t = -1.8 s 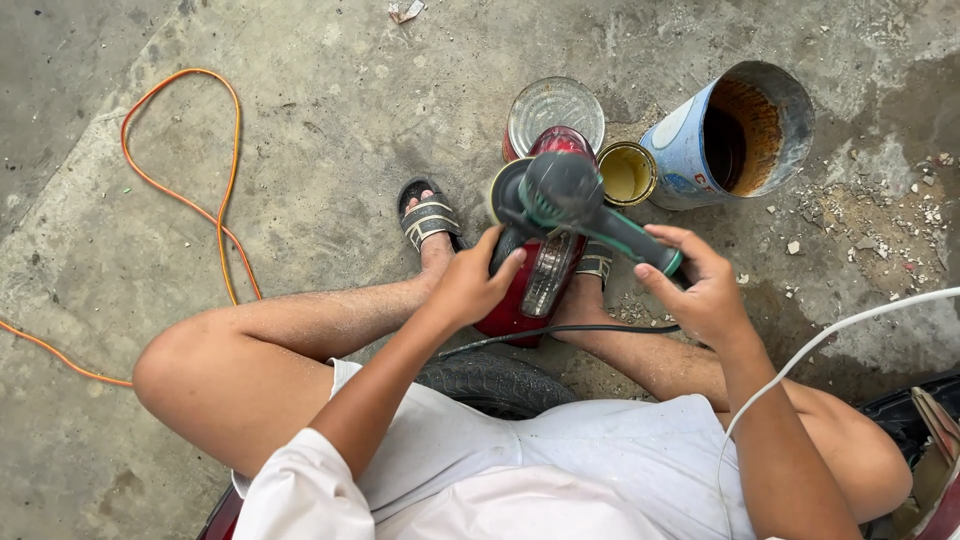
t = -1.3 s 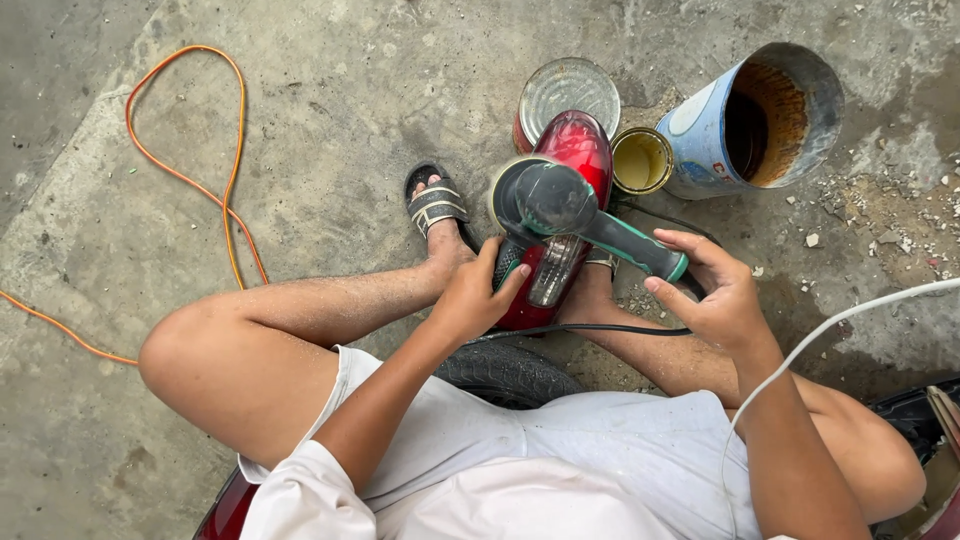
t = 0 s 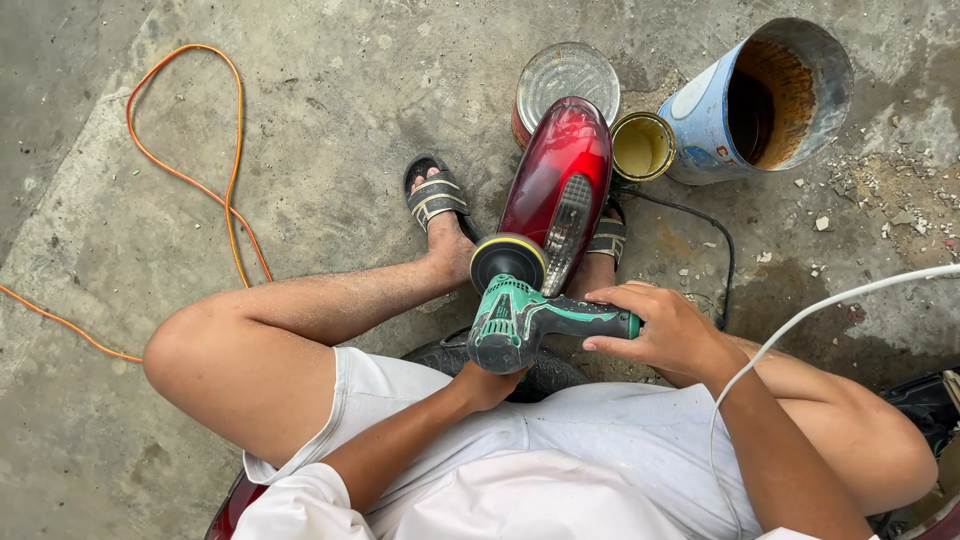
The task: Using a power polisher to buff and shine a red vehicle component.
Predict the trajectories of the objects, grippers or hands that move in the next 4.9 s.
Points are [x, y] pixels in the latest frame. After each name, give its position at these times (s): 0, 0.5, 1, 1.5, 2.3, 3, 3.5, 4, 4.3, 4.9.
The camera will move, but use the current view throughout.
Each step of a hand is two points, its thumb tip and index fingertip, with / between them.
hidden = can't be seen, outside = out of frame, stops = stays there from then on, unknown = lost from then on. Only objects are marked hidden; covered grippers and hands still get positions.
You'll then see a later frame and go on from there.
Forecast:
green and black power polisher: [514, 312] [504, 315] [506, 318] [495, 308] [478, 217] [505, 161] [478, 236] [476, 299] [487, 313] [539, 303]
left hand: [529, 345]/[523, 341] [535, 356]/[519, 373] [541, 348]/[525, 364] [534, 348]/[515, 353] [480, 275]/[487, 291] [495, 226]/[481, 246] [489, 291]/[475, 291] [498, 345]/[479, 346] [513, 347]/[495, 356] [519, 347]/[514, 327]
right hand: [594, 345]/[591, 303] [580, 340]/[578, 302] [587, 347]/[581, 314] [561, 330]/[554, 295] [547, 234]/[542, 193] [588, 197]/[590, 146] [552, 270]/[543, 226] [545, 330]/[530, 290] [572, 346]/[554, 307] [623, 348]/[616, 305]

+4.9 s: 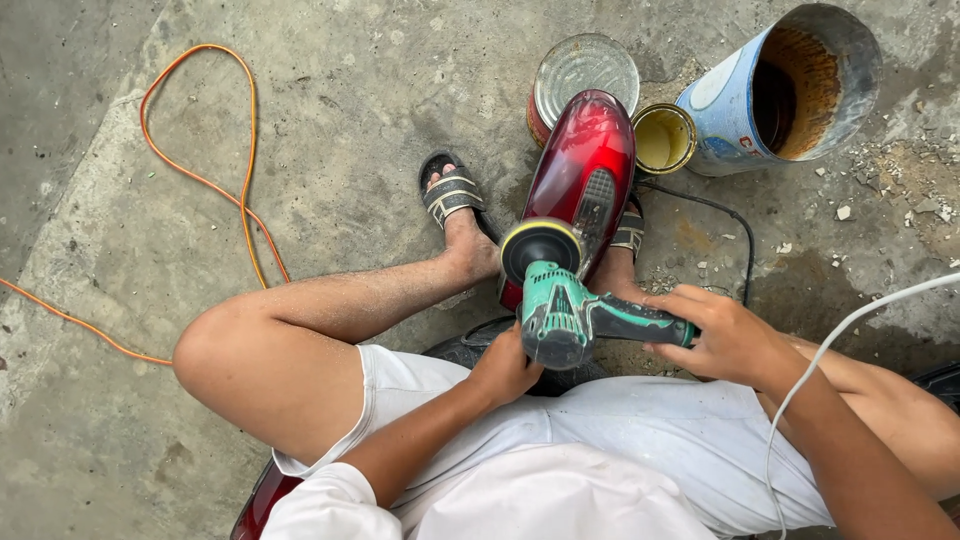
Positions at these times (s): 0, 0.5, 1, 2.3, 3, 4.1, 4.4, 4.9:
green and black power polisher: [564, 305] [584, 214] [601, 166] [529, 317] [546, 249] [532, 183] [520, 199] [520, 200]
left hand: [545, 349]/[538, 328] [548, 281]/[540, 274] [558, 231]/[540, 237] [516, 348]/[519, 341] [522, 303]/[511, 276] [500, 243]/[485, 223] [495, 258]/[481, 234] [495, 257]/[480, 237]
right hand: [653, 349]/[645, 305] [670, 269]/[672, 227] [685, 228]/[691, 192] [610, 369]/[605, 332] [640, 300]/[627, 257] [636, 243]/[632, 196] [619, 267]/[616, 221] [619, 268]/[613, 223]

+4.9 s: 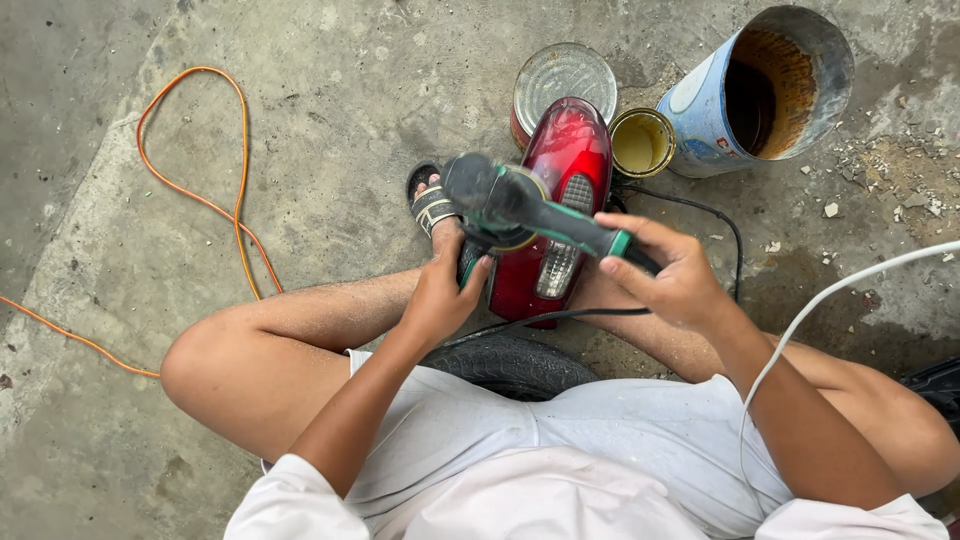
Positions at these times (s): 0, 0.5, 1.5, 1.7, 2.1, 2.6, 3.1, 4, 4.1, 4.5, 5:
green and black power polisher: [509, 201] [540, 156] [484, 297] [482, 300] [482, 299] [495, 234] [523, 167] [571, 178] [563, 192] [548, 237] [541, 288]
left hand: [486, 258]/[472, 239] [507, 218]/[490, 201] [501, 328]/[494, 324] [504, 326]/[487, 325] [503, 321]/[488, 321] [482, 279]/[481, 256] [499, 222]/[483, 225] [537, 238]/[513, 229] [534, 249]/[516, 237] [530, 291]/[511, 266] [540, 327]/[542, 303]
right hand: [606, 265]/[599, 221] [638, 214]/[635, 171] [573, 348]/[558, 317] [570, 350]/[554, 319] [571, 346]/[553, 316] [592, 285]/[584, 243] [609, 231]/[618, 185] [664, 251]/[674, 211] [667, 258]/[676, 221] [657, 294]/[664, 262] [657, 327]/[654, 297]

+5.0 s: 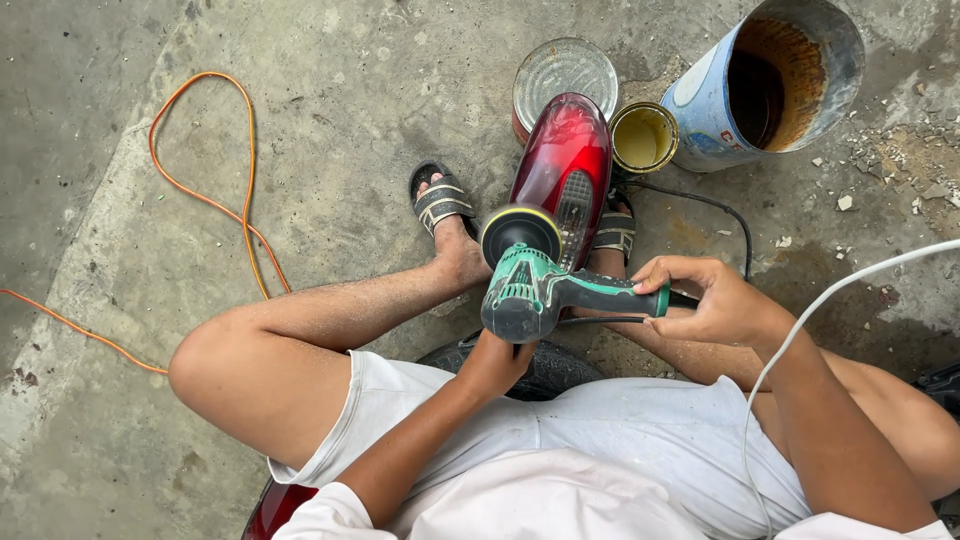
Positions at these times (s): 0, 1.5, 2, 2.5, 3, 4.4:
green and black power polisher: [534, 285] [474, 300] [469, 261] [484, 185] [526, 159] [536, 253]
left hand: [535, 324]/[538, 300] [498, 326]/[487, 334] [476, 306]/[465, 292] [477, 243]/[462, 239] [503, 223]/[482, 218] [531, 304]/[521, 287]
right hand: [650, 323]/[646, 293] [556, 332]/[542, 309] [563, 306]/[550, 272] [579, 241]/[579, 195] [632, 219]/[632, 181] [646, 292]/[651, 261]

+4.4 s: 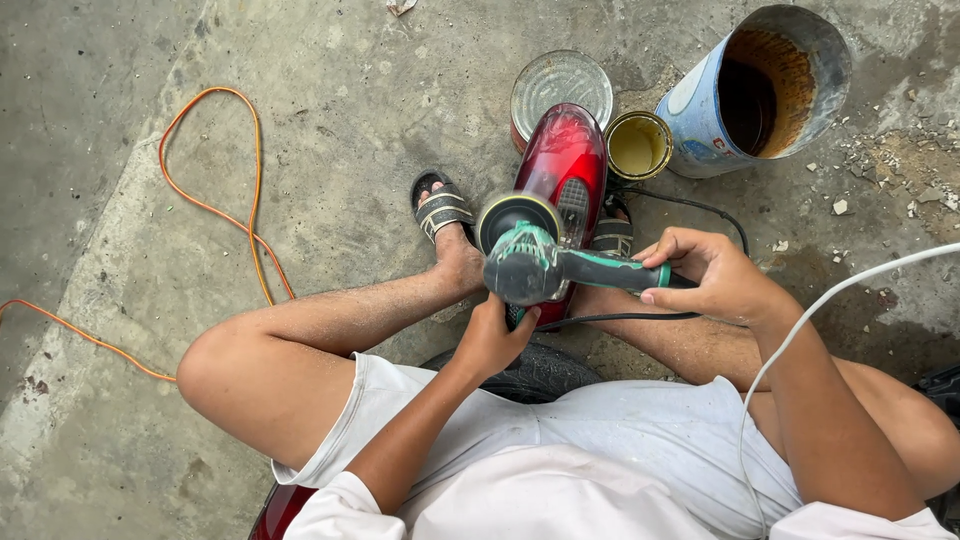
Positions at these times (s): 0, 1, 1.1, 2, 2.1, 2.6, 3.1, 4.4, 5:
green and black power polisher: [535, 258] [521, 312] [519, 313] [480, 241] [486, 225] [515, 133] [573, 130] [549, 220] [505, 290]
left hand: [531, 309]/[521, 292] [543, 325]/[536, 335] [539, 328]/[534, 340] [487, 284]/[486, 291] [489, 267]/[486, 274] [506, 197]/[484, 208] [545, 204]/[517, 203] [522, 274]/[510, 265] [494, 328]/[491, 316]
right hand: [644, 297]/[649, 266] [628, 339]/[625, 310] [620, 333]/[618, 307] [577, 280]/[568, 240] [582, 263]/[575, 219] [614, 178]/[620, 130] [676, 183]/[686, 144] [647, 286]/[658, 258] [589, 361]/[599, 326]

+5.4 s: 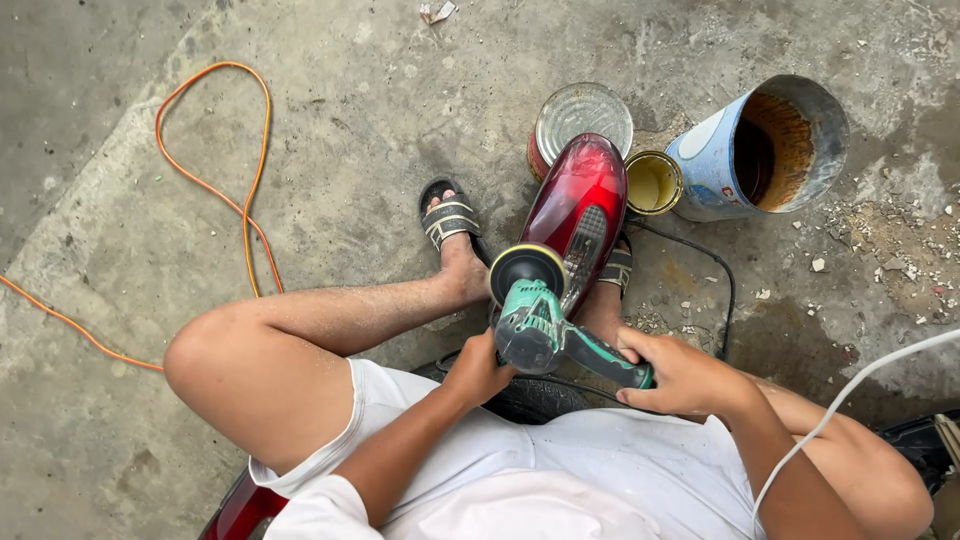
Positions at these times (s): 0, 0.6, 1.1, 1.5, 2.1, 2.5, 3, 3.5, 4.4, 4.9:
green and black power polisher: [540, 320] [558, 240] [516, 280] [506, 315] [507, 325] [517, 289] [541, 233] [592, 157] [705, 186] [649, 262]
left hand: [516, 350]/[516, 317] [538, 284]/[529, 288] [520, 315]/[518, 300] [524, 335]/[515, 319] [540, 349]/[520, 347] [535, 317]/[534, 310] [516, 276]/[525, 302] [549, 204]/[536, 214] [638, 217]/[608, 219] [600, 302]/[571, 290]
right hand: [629, 399]/[640, 367] [646, 298]/[635, 260] [595, 329]/[583, 293] [577, 355]/[565, 326] [560, 352]/[540, 323] [596, 327]/[576, 291] [630, 273]/[612, 239] [672, 211]/[665, 183] [765, 254]/[743, 259] [694, 322]/[689, 337]

